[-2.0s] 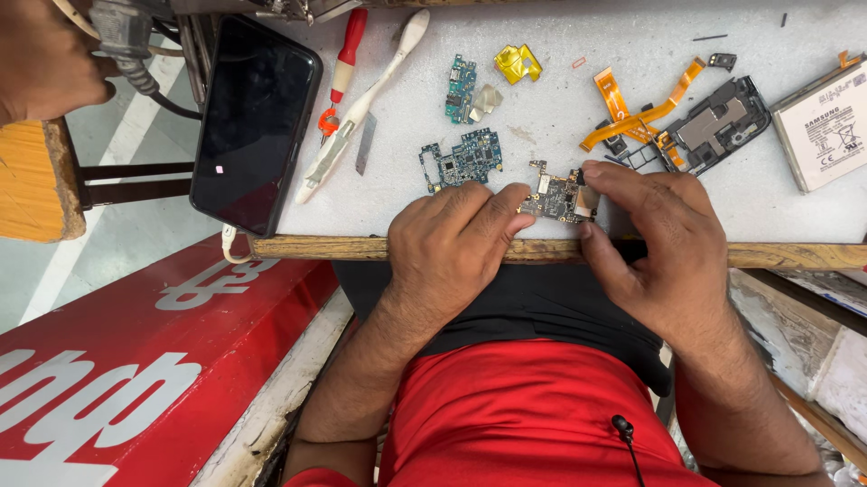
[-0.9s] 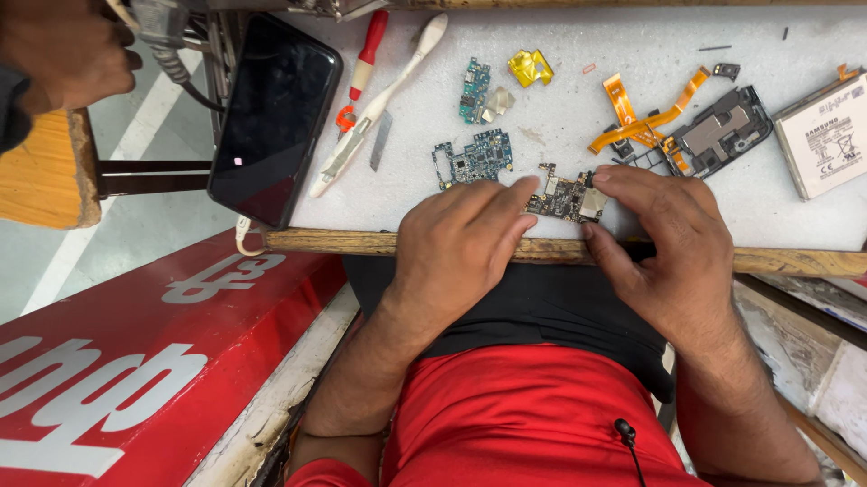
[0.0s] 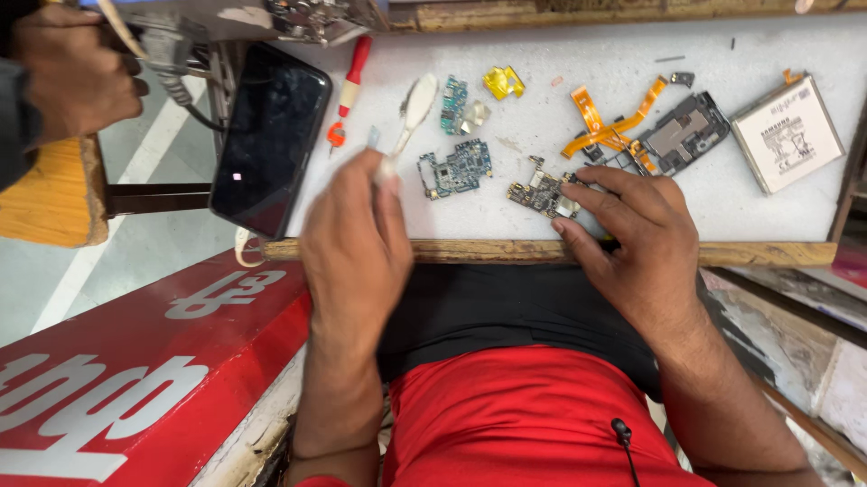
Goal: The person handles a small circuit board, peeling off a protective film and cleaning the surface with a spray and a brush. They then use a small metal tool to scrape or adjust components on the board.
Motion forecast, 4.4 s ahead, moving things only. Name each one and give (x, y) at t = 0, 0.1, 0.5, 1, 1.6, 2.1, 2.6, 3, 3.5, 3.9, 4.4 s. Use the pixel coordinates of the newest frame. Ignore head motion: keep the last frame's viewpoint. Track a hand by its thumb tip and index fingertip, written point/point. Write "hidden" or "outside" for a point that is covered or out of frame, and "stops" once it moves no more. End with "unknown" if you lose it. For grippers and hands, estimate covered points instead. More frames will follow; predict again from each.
small black circuit board with metal shields: (547, 195) (546, 196) (548, 195) (550, 194) (548, 194) (552, 200) (549, 204) (547, 214) (558, 213) stops
white toothbrush: (390, 162) (446, 196) (497, 233) (484, 238) (373, 167) (353, 164) stops
left hand: (394, 181)/(384, 149) (437, 226)/(436, 182) (488, 283)/(498, 221) (481, 278)/(494, 220) (380, 207)/(366, 155) (524, 223)/(514, 189) (527, 223)/(515, 194) (528, 234)/(517, 205) (527, 231)/(518, 200) (529, 233)/(518, 200) (532, 239)/(521, 202)
right hand: (559, 225)/(568, 187) (561, 226)/(568, 189) (564, 223)/(568, 189) (563, 224)/(568, 191) (567, 225)/(570, 192) (570, 234)/(576, 216) (569, 237)/(580, 220) (561, 244)/(579, 203) (572, 245)/(632, 198) (581, 249)/(641, 195) (584, 242)/(636, 180)

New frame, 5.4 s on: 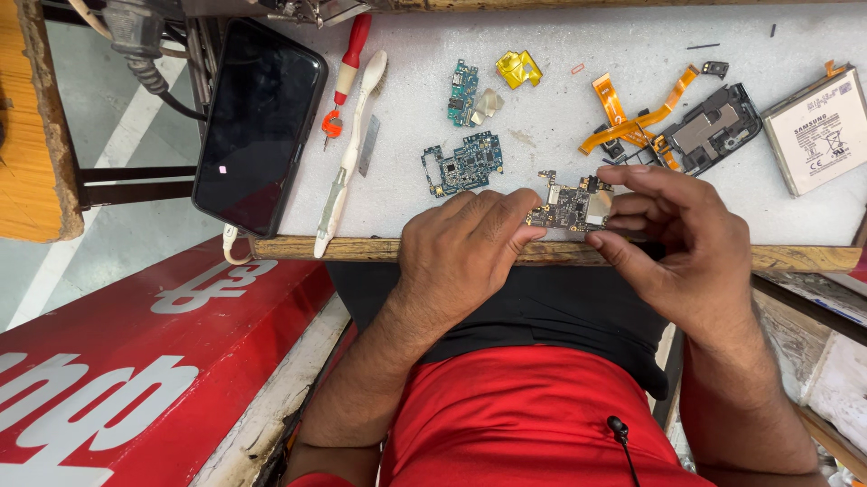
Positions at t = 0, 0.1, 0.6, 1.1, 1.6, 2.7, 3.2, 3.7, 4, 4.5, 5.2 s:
small black circuit board with metal shields: (570, 206) (569, 205) (567, 200) (569, 202) (561, 199) (562, 204) (571, 203) (593, 187) (597, 177) (628, 200) (652, 195)
thin metal blade: (368, 145) (368, 145) (368, 145) (368, 145) (368, 145) (368, 145) (368, 145) (368, 145) (368, 145) (380, 147) (607, 228)
left hand: (544, 234)/(528, 196) (543, 235)/(529, 196) (540, 229)/(524, 196) (532, 201)/(534, 183) (531, 215)/(539, 175) (529, 208)/(529, 174) (537, 215)/(534, 179) (482, 201)/(462, 170) (374, 161)/(358, 128) (381, 155)/(359, 137) (575, 232)/(578, 210)
right hand: (599, 237)/(635, 171) (597, 237)/(630, 172) (594, 229)/(620, 169) (605, 217)/(621, 152) (603, 212)/(605, 159) (609, 222)/(612, 169) (620, 216)/(623, 160) (619, 183)/(615, 155) (607, 185)/(608, 136) (625, 216)/(629, 185) (656, 202)/(650, 165)

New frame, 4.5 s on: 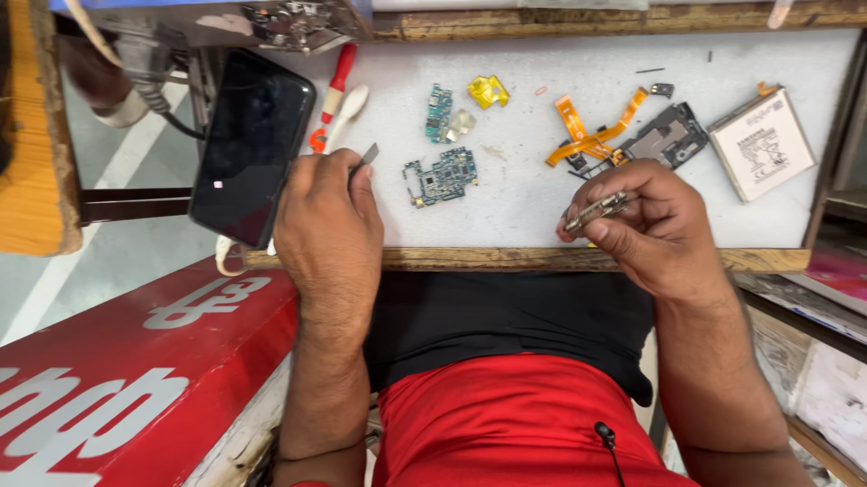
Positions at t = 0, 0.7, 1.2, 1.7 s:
small black circuit board with metal shields: (597, 211) (618, 206) (608, 208) (605, 212)
thin metal blade: (363, 162) (562, 229) (573, 200) hidden
left hand: (368, 173)/(348, 156) (546, 239)/(547, 219) (561, 211)/(570, 181) (567, 202)/(565, 181)
right hand: (595, 226)/(597, 197) (622, 212)/(615, 178) (604, 216)/(601, 173) (593, 217)/(593, 194)

